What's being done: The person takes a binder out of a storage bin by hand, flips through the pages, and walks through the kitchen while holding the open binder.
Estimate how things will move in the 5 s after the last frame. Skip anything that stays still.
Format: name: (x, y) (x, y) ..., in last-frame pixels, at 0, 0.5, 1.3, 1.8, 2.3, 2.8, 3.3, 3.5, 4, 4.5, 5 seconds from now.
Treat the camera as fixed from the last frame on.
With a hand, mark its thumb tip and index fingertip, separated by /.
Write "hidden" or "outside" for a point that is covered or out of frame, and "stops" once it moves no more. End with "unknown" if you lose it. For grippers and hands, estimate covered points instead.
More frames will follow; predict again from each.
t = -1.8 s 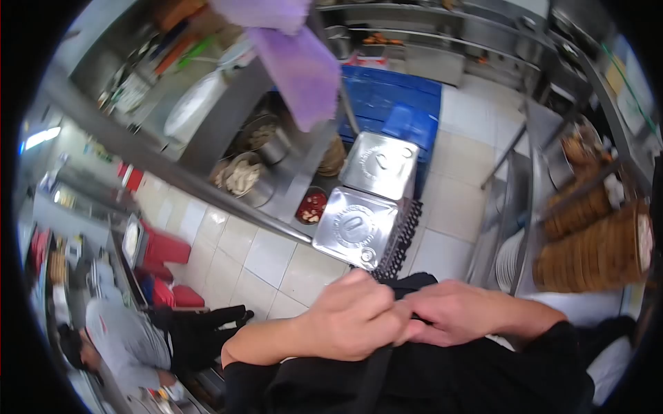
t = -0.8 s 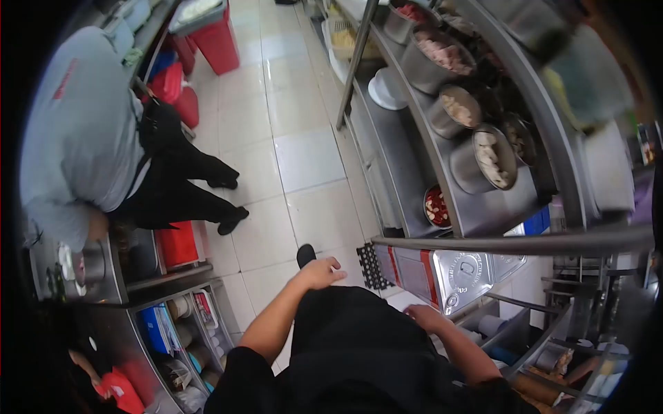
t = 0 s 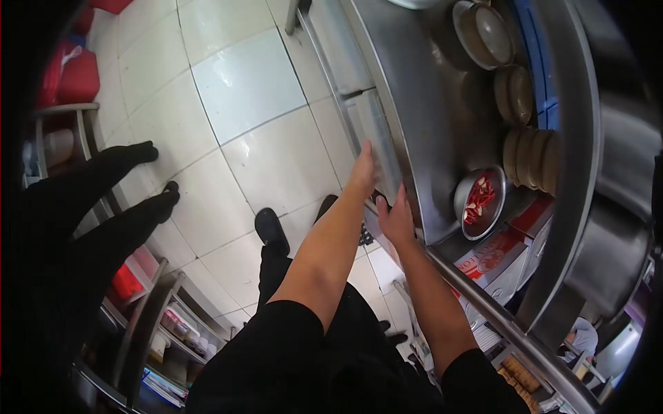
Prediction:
blue binder: hidden hidden hidden hidden hidden hidden hidden hidden (300, 166) (305, 161) (316, 156)
translucent plastic storage bin: (375, 143) (350, 166) (345, 171) (342, 171) (339, 166) stops
dark navy document folder: hidden (317, 172) (317, 172) (309, 170) (321, 164) (322, 157) (320, 157) (320, 154) (318, 149) (319, 138) (323, 141)
left hand: (365, 139)/(372, 150) (289, 165)/(313, 178) (281, 172)/(295, 181) (294, 185)/(283, 184) (327, 202)/(318, 189) (315, 173)/(309, 176) (311, 176)/(310, 173) (312, 169)/(313, 173) (314, 170)/(316, 170) (330, 187)/(324, 181) (319, 164)/(323, 158)
right hand: (378, 199)/(404, 182) (376, 201)/(404, 182) (354, 207)/(378, 170) (318, 198)/(310, 184) (332, 210)/(321, 186) (335, 209)/(318, 184) (333, 211)/(317, 187) (329, 206)/(313, 183) (330, 205)/(313, 188) (303, 192)/(317, 181) (316, 188)/(320, 180)

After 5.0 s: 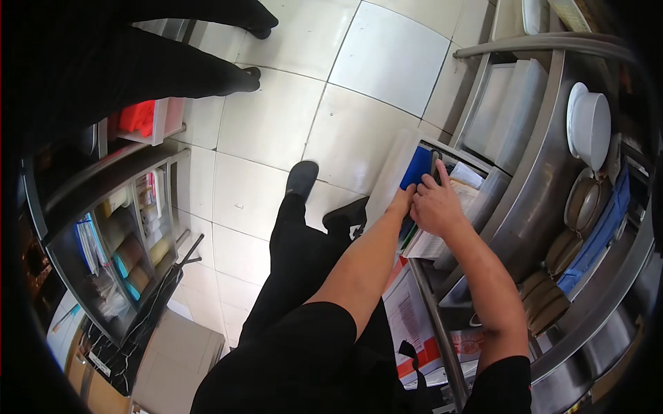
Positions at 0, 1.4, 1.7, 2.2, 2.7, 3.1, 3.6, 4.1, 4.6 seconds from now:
blue binder: (415, 171) (419, 179) (409, 197) (324, 231) (300, 178) (336, 180) (455, 378) outside outside
dark navy document folder: (435, 168) (436, 167) (433, 169) (418, 190) (424, 178) hidden hidden hidden hidden
left hand: (413, 179)/(417, 176) (416, 196)/(410, 194) (400, 210)/(391, 208) (267, 264)/(256, 255) (269, 194)/(255, 201) (278, 195)/(273, 192) outside unknown
right hand: (416, 203)/(421, 199) (419, 207)/(424, 202) (419, 210)/(426, 203) (411, 207)/(418, 193) (396, 210)/(416, 178) (408, 206)/(445, 177) (520, 331)/(456, 304) outside outside

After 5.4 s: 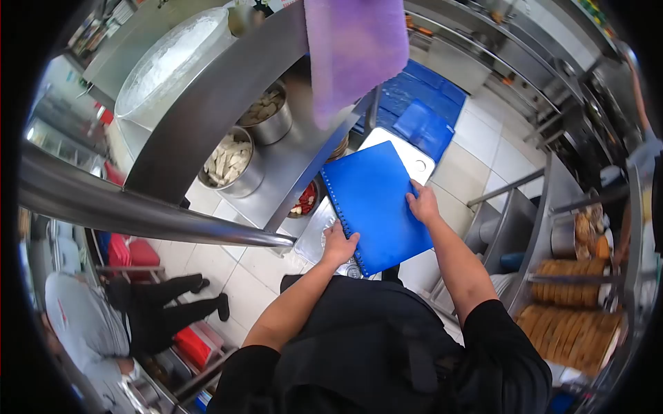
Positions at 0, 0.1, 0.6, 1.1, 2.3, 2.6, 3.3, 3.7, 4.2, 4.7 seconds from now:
blue binder: (377, 208) (378, 206) (386, 205) (386, 205) (387, 194) (393, 185) (388, 190) (395, 187) (397, 189) (400, 193)
left hand: (358, 236)/(334, 219) (364, 236)/(341, 221) (319, 171)/(309, 173) (320, 179)/(320, 181) (361, 216)/(349, 213) (376, 207)/(348, 202) (383, 197)/(376, 182) (421, 184)/(396, 182) (426, 189)/(389, 192) (395, 196)/(391, 192)
right hand: (406, 196)/(414, 180) (406, 195)/(417, 179) (431, 216)/(438, 209) (434, 221)/(437, 222) (427, 191)/(433, 185) (431, 187)/(436, 184) (438, 176)/(446, 160) (437, 205)/(436, 195) (433, 204)/(426, 202) (423, 200)/(425, 191)

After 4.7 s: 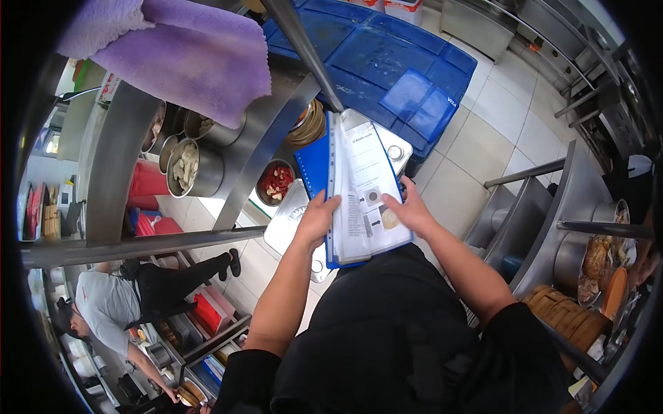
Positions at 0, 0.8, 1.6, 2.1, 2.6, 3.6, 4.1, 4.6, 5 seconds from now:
blue binder: (354, 190) (348, 198) (344, 209) (338, 209) (345, 204) (346, 202) (331, 206) (345, 199) (343, 198)
left hand: (339, 197)/(342, 190) (306, 219)/(308, 206) (299, 262)/(304, 255) (297, 259)/(308, 252) (302, 258)/(307, 254) (306, 253)/(306, 249) (290, 250)/(300, 243) (302, 252)/(305, 248) (301, 252)/(304, 249)
right hand: (383, 198)/(393, 184) (409, 191)/(406, 192) (415, 142)/(421, 136) (330, 244)/(331, 207) (393, 197)/(419, 170) (401, 192)/(433, 174) (337, 268)/(322, 238) (399, 195)/(413, 170) (346, 248)/(328, 236)

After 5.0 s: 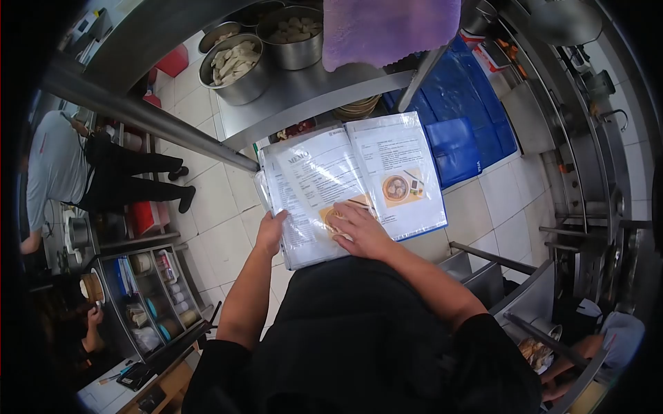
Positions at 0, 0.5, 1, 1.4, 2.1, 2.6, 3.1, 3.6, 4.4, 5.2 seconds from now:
blue binder: (358, 188) (354, 189) (355, 189) (356, 188) (356, 188) (360, 188) (354, 189) (359, 191) (360, 189) (341, 185)
right hand: (340, 236)/(332, 216) (365, 222)/(380, 193) (410, 211)/(432, 198) (363, 226)/(360, 199) (418, 203)/(436, 196) (338, 228)/(341, 216) (344, 228)/(348, 218) (350, 227)/(353, 214) (349, 227)/(362, 202) (396, 189)/(405, 181)

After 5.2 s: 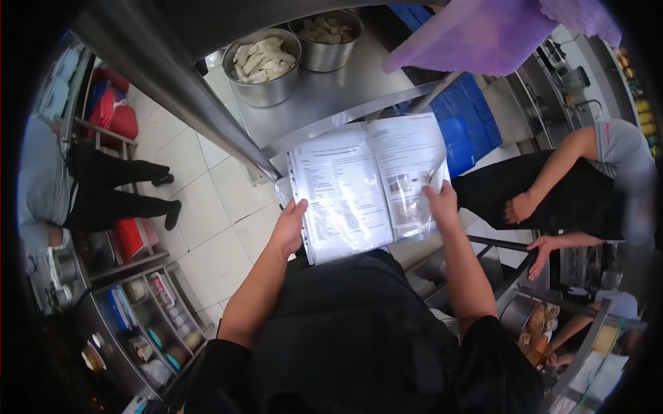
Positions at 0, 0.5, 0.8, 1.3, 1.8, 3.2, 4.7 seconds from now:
blue binder: (373, 188) (381, 183) (380, 184) (364, 190) (366, 194) (364, 223) (356, 233)
left hand: (304, 201)/(312, 197) (315, 193)/(319, 190) (310, 196)/(316, 192) (288, 192)/(295, 188) (292, 200)/(297, 195) (343, 234)/(350, 232) (278, 210)/(283, 200)
right hand: (423, 188)/(428, 180) (316, 226)/(340, 198) (335, 209)/(345, 195) (432, 201)/(447, 198) (427, 211)/(443, 208) (330, 273)/(366, 255) (410, 260)/(406, 257)

